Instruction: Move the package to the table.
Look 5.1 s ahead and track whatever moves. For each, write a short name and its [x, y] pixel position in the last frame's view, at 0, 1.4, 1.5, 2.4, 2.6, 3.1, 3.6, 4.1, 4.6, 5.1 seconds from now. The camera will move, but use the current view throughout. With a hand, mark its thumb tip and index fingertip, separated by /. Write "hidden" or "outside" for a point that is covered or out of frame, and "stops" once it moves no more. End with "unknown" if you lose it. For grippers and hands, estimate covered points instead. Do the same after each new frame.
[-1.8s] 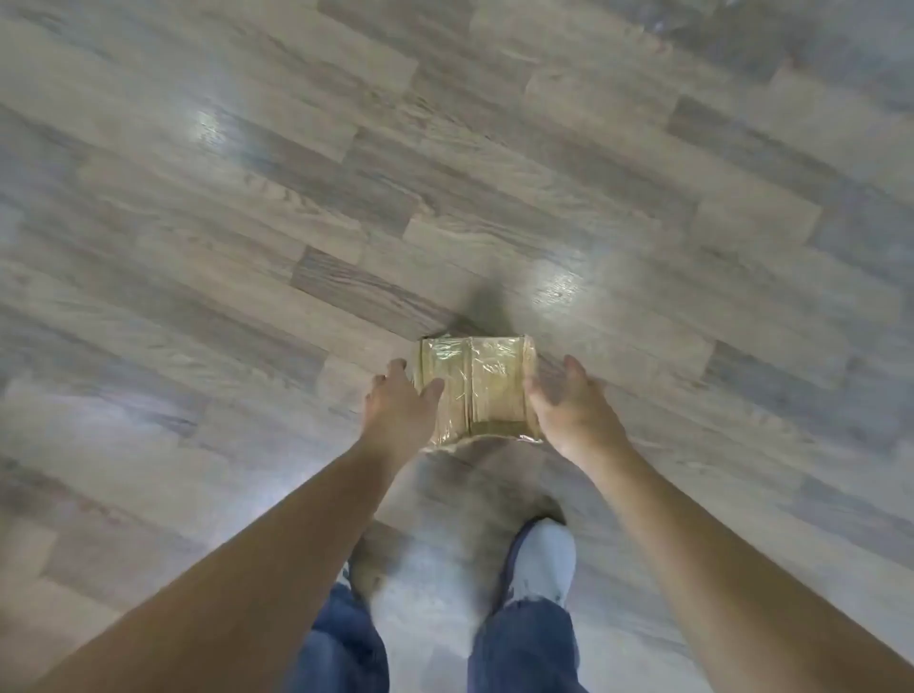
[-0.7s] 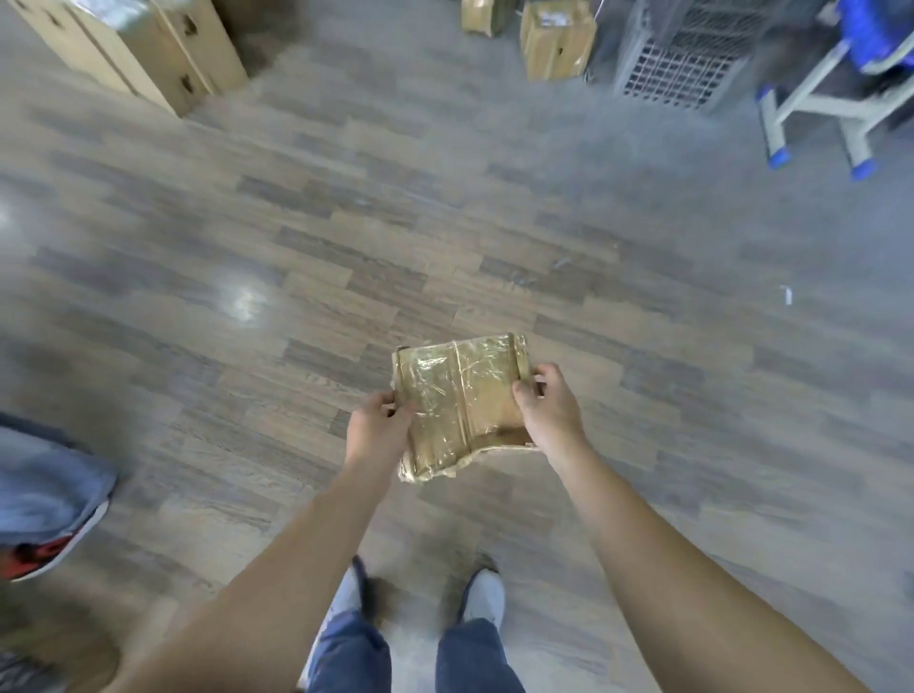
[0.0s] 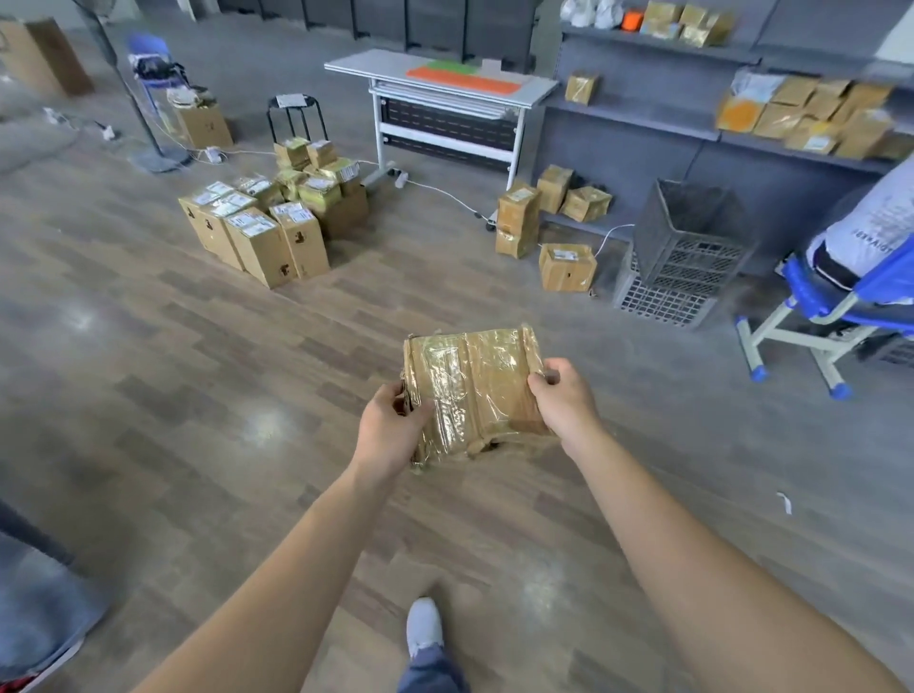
crumpled tape-wrapped cardboard package: [473, 393] [424, 137] [417, 127] [369, 80] [359, 72] [324, 75] [298, 98] [305, 157] stops
left hand: [432, 400]/[419, 386] [413, 128]/[393, 118] [412, 125]/[390, 105] [356, 64]/[350, 58] [344, 53]/[338, 50] [310, 61]/[305, 60] [282, 83]/[271, 86] [299, 152]/[295, 156] [301, 157]/[297, 165] [287, 156]/[280, 163]
right hand: [535, 371]/[539, 361] [455, 135]/[453, 134] [448, 128]/[446, 127] [384, 67]/[384, 72] [371, 49]/[369, 59] [330, 51]/[332, 62] [310, 87]/[312, 87] [320, 152]/[320, 152] [316, 151]/[318, 151] [294, 145]/[290, 146]

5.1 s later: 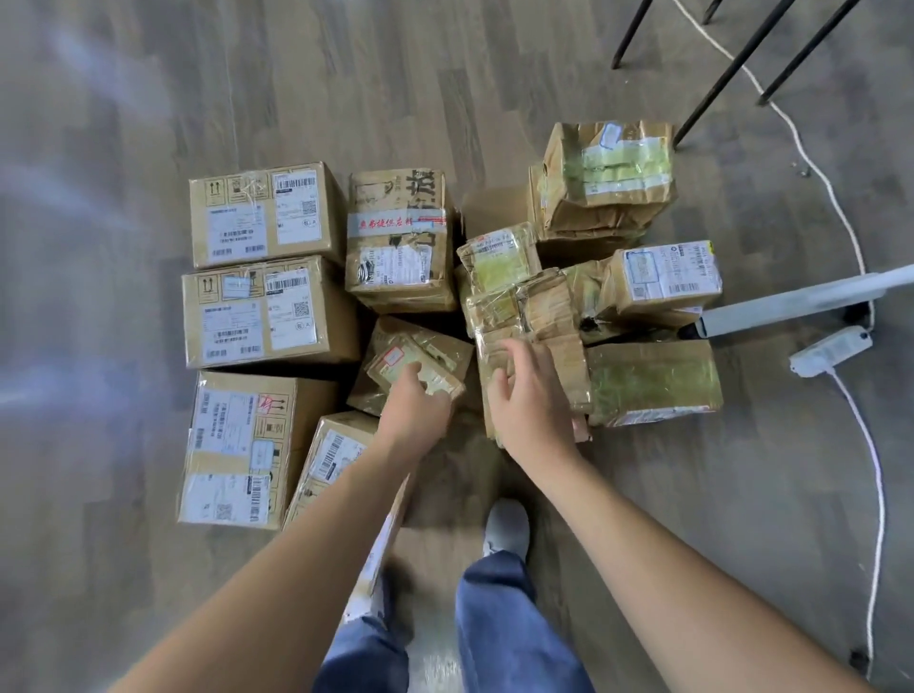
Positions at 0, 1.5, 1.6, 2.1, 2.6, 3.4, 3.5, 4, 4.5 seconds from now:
brown PICO box marked 18: [343, 483] [392, 563] [386, 622] hidden hidden hidden hidden hidden hidden
left hand: [437, 393]/[417, 361] [292, 615]/[295, 550] outside/[268, 612] unknown
right hand: [501, 367]/[498, 341] [458, 611]/[446, 616] [481, 690]/[461, 691] unknown

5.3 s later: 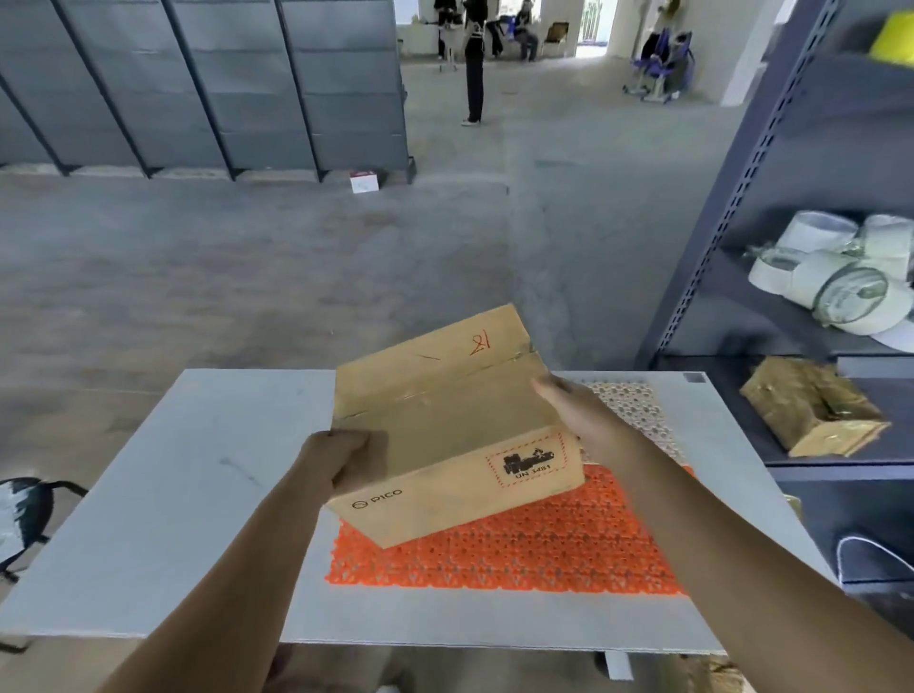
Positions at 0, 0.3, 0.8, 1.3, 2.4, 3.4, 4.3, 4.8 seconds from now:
brown PICO box marked 18: [450, 424] [430, 370] [448, 387] [448, 390] [427, 411] stops
left hand: [365, 442]/[360, 446] [341, 379]/[343, 363] [362, 382]/[372, 360] [364, 381]/[358, 381] [303, 492]/[286, 483] unknown
right hand: [533, 369]/[523, 383] [503, 361]/[498, 369] [514, 381]/[514, 380] [511, 387]/[534, 378] [429, 452]/[432, 426] unknown

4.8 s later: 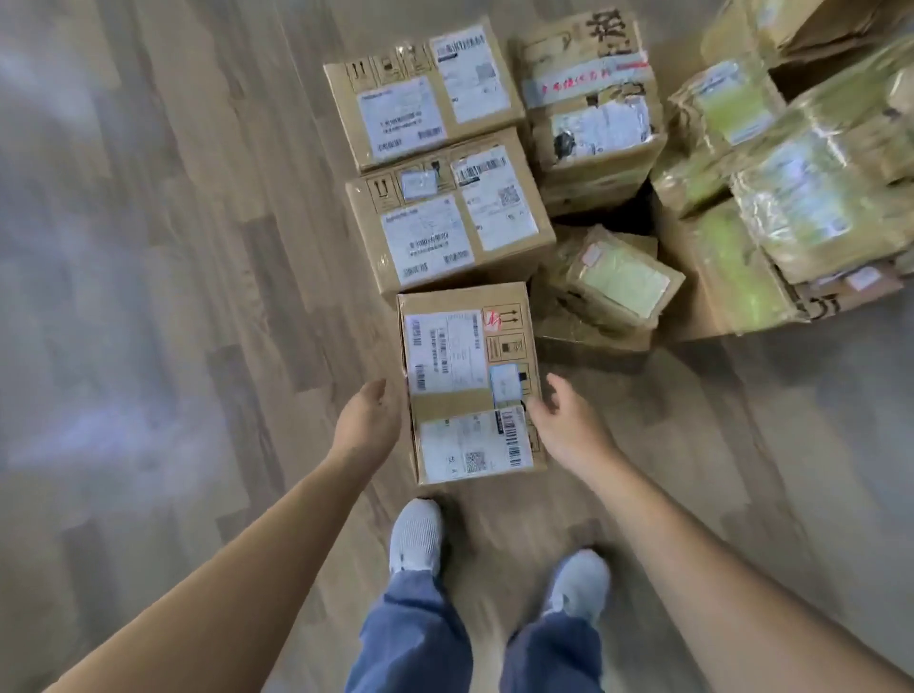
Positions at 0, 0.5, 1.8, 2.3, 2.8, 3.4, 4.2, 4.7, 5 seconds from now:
brown PICO box with shipping labels: [468, 383] [578, 388] hidden hidden hidden hidden hidden hidden hidden
left hand: [392, 390]/[402, 392] [489, 414]/[498, 351] unknown
right hand: [528, 393]/[544, 371] [662, 415]/[648, 380] unknown

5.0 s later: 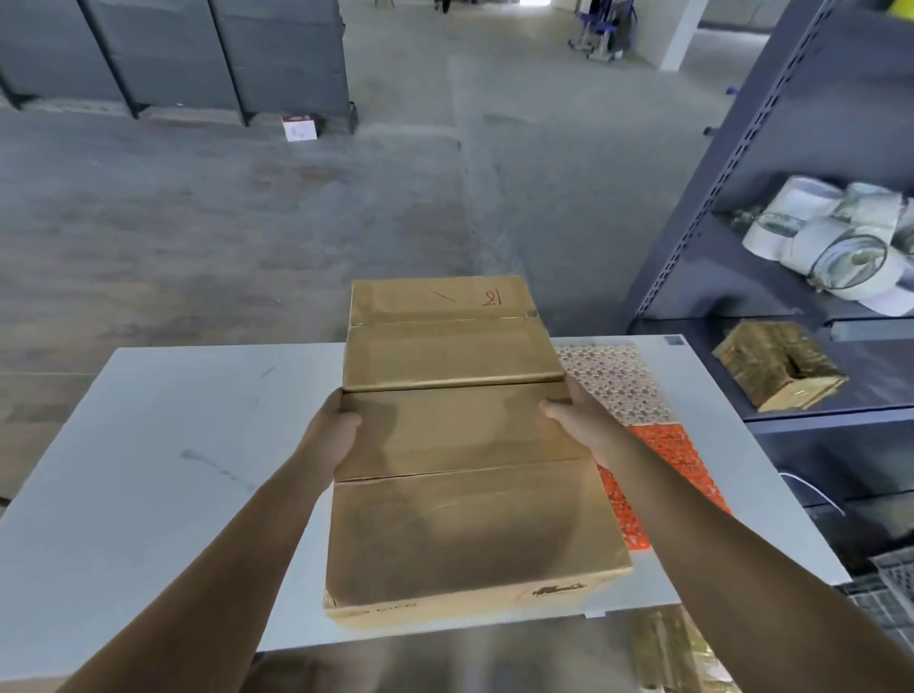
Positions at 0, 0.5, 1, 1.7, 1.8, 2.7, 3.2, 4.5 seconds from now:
left hand: [350, 427]/[366, 397] [348, 395]/[352, 383] [344, 398]/[330, 382] [234, 630]/[220, 577] outside unknown
right hand: [540, 400]/[541, 373] [534, 394]/[545, 370] [536, 415]/[547, 384] [377, 579]/[379, 522] [328, 688]/[320, 628] unknown

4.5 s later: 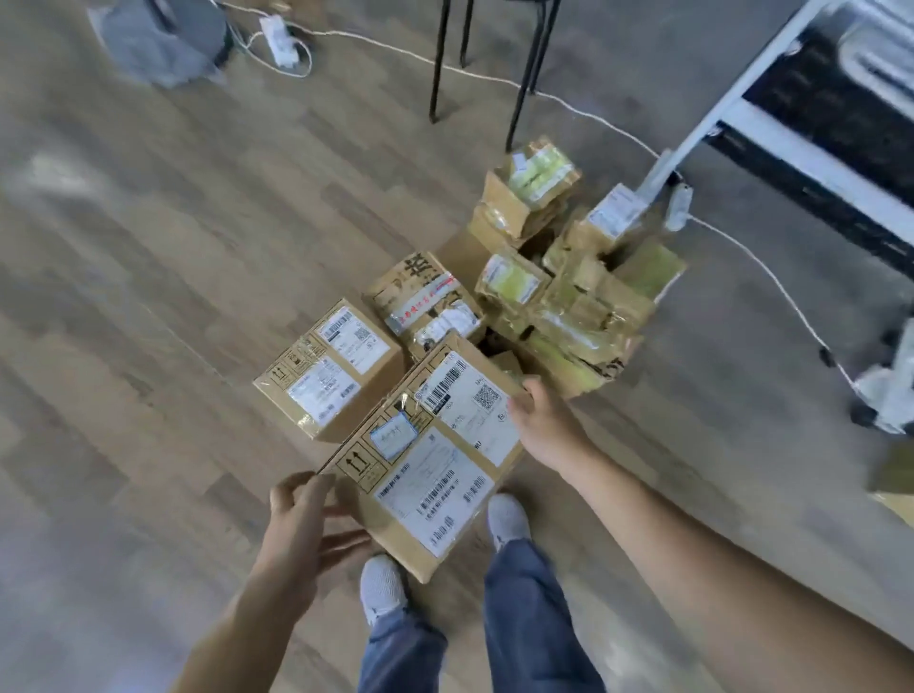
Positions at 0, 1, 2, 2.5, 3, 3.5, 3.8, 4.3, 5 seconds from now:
brown PICO box marked with circled 12: [428, 454] outside hidden outside outside outside outside outside outside
left hand: [335, 482]/[321, 476] outside outside unknown

